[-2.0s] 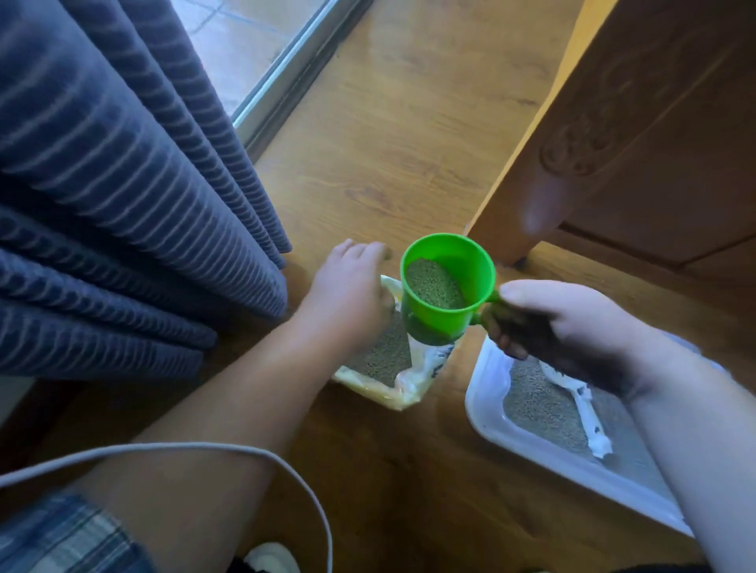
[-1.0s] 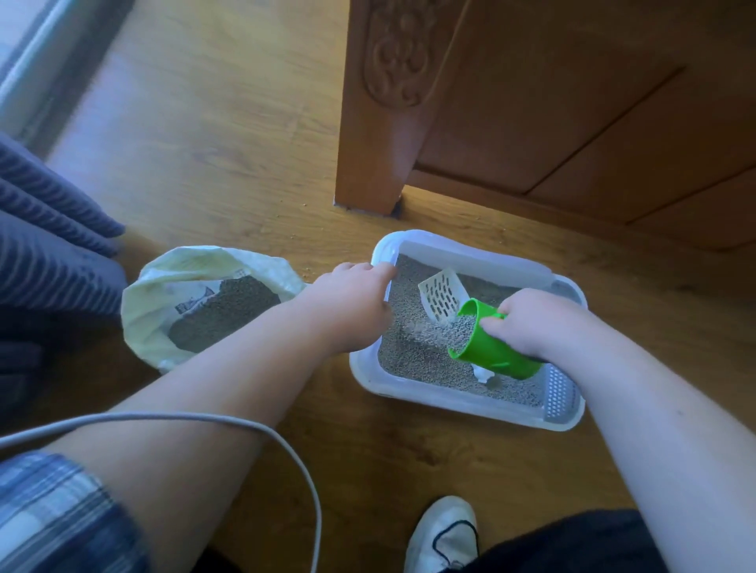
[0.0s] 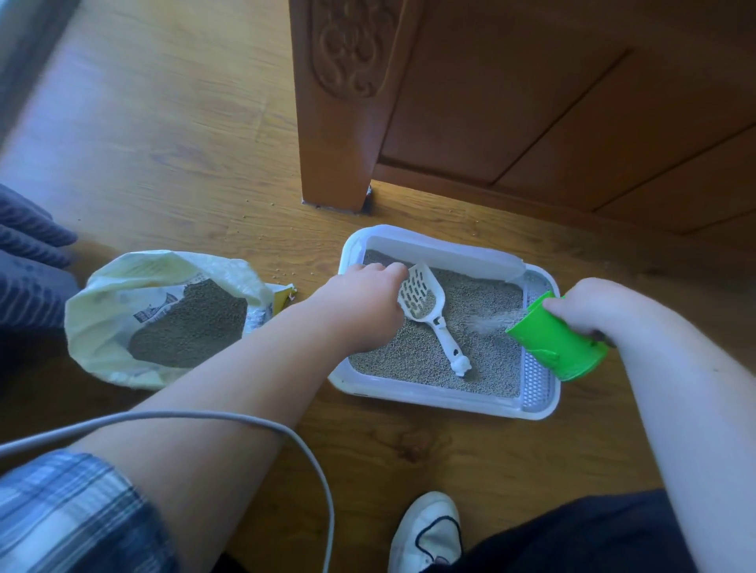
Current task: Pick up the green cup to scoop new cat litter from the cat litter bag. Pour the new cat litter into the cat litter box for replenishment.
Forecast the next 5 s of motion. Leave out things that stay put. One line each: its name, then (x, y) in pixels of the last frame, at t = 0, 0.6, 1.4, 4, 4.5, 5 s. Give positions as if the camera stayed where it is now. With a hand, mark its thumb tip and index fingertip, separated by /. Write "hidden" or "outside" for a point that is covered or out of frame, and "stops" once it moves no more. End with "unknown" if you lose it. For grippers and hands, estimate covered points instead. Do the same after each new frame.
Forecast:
green plastic cup: (528, 312) (538, 311) (489, 289) hidden hidden hidden
left hand: (390, 297)/(400, 272) (391, 298)/(401, 273) (367, 298)/(378, 269) unknown

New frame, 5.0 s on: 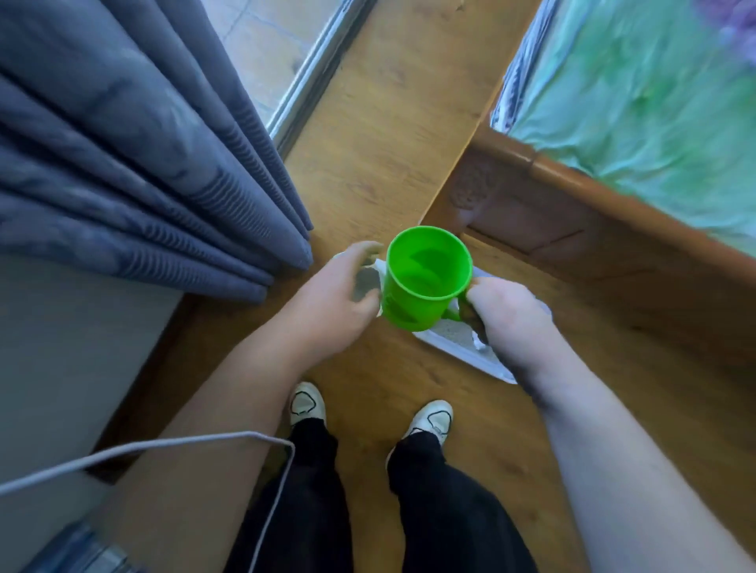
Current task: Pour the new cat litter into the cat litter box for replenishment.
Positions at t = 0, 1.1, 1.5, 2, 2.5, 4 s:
green plastic cup: (425, 276) hidden hidden hidden (192, 572) outside

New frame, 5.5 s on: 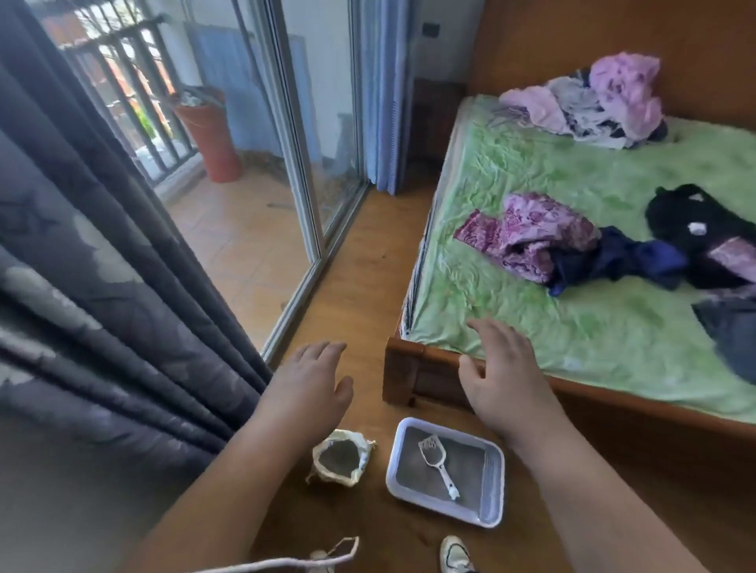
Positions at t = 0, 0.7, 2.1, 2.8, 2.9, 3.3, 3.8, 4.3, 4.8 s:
white slotted litter scoop: (438, 463) (438, 463) (438, 463) (435, 460) (436, 464) (436, 469) (375, 450) (335, 465) (337, 462)
left hand: (354, 368)/(345, 328) (359, 448)/(359, 430) (388, 454)/(389, 444) (395, 455)/(397, 448) (397, 458)/(399, 450) (398, 458)/(400, 450) (343, 442)/(343, 430) (309, 472)/(312, 461) (314, 468)/(313, 464)
right hand: (464, 355)/(468, 320) (438, 443)/(439, 427) (440, 479)/(444, 482) (450, 470)/(451, 468) (452, 471)/(449, 469) (448, 472)/(451, 474) (386, 455)/(386, 455) (349, 468)/(349, 464) (346, 463)/(340, 455)

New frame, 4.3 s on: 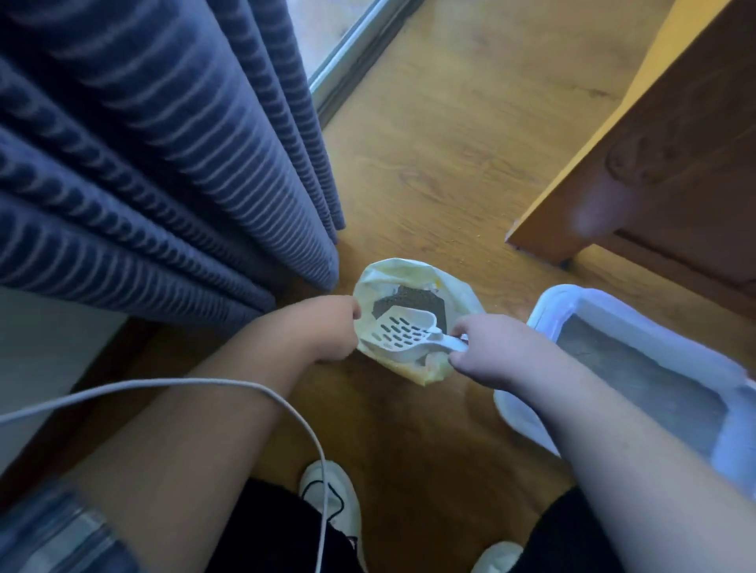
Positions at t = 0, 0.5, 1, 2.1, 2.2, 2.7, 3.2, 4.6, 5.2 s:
white slotted litter scoop: (413, 334) (418, 328) (429, 323) (438, 319) (444, 320) hidden hidden hidden hidden
left hand: (350, 332)/(359, 311) (362, 327)/(361, 317) (361, 308)/(344, 316) (353, 319)/(347, 318) (359, 326)/(354, 326) unknown
right hand: (454, 354)/(449, 343) (443, 337)/(428, 315) (454, 305)/(441, 316) (493, 324)/(492, 339) (499, 320)/(501, 338) unknown

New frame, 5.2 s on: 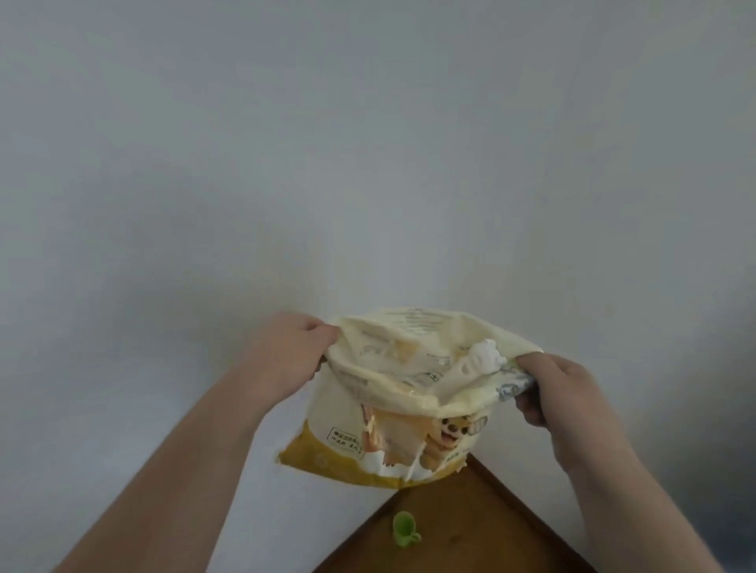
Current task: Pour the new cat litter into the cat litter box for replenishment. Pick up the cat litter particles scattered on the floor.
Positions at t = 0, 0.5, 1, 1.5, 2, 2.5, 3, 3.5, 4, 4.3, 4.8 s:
white slotted litter scoop: (468, 367) (360, 425) (367, 489) (360, 554) (350, 560) (352, 560) (352, 560) (352, 560) hidden hidden hidden
pale yellow cat litter bag: (402, 396) (342, 430) (357, 495) (353, 560) (345, 565) (347, 558) (347, 558) (347, 558) hidden hidden hidden
left hand: (334, 328)/(320, 355) (278, 418)/(271, 441) (310, 514)/(318, 531) outside outside (327, 571)/(320, 563) (327, 443)/(314, 417) (403, 327)/(396, 297) (682, 329)/(674, 295) outside outside
right hand: (518, 365)/(516, 387) (413, 399)/(414, 417) (397, 467)/(393, 476) (385, 537)/(382, 537) (370, 548)/(371, 552) (393, 532)/(386, 529) (413, 452)/(400, 421) (497, 336)/(502, 302) outside outside outside

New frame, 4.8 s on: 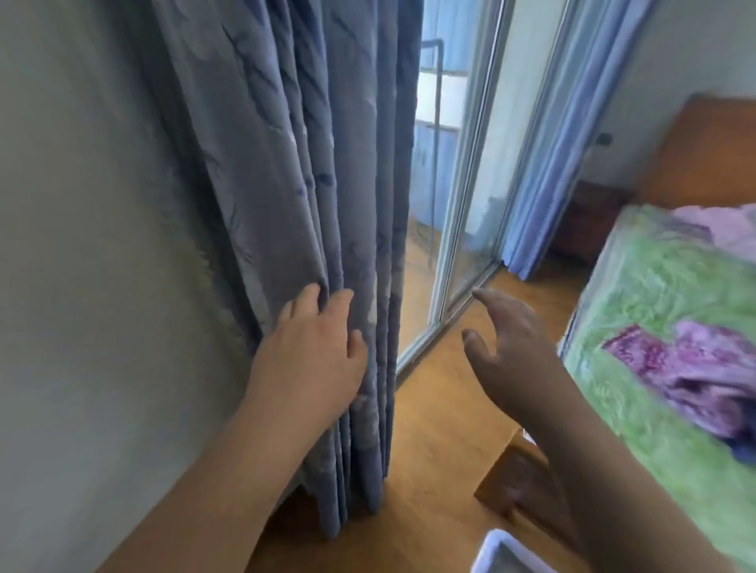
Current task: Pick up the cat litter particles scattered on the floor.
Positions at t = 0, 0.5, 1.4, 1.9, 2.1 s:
left hand: (353, 324)/(348, 285) (462, 421)/(463, 392) (422, 518)/(423, 506) (409, 522)/(414, 521) (412, 531)/(416, 534)
right hand: (465, 327)/(469, 286) (571, 464)/(576, 432) (465, 535)/(457, 523) (438, 529)/(438, 525) (436, 527)/(438, 527)

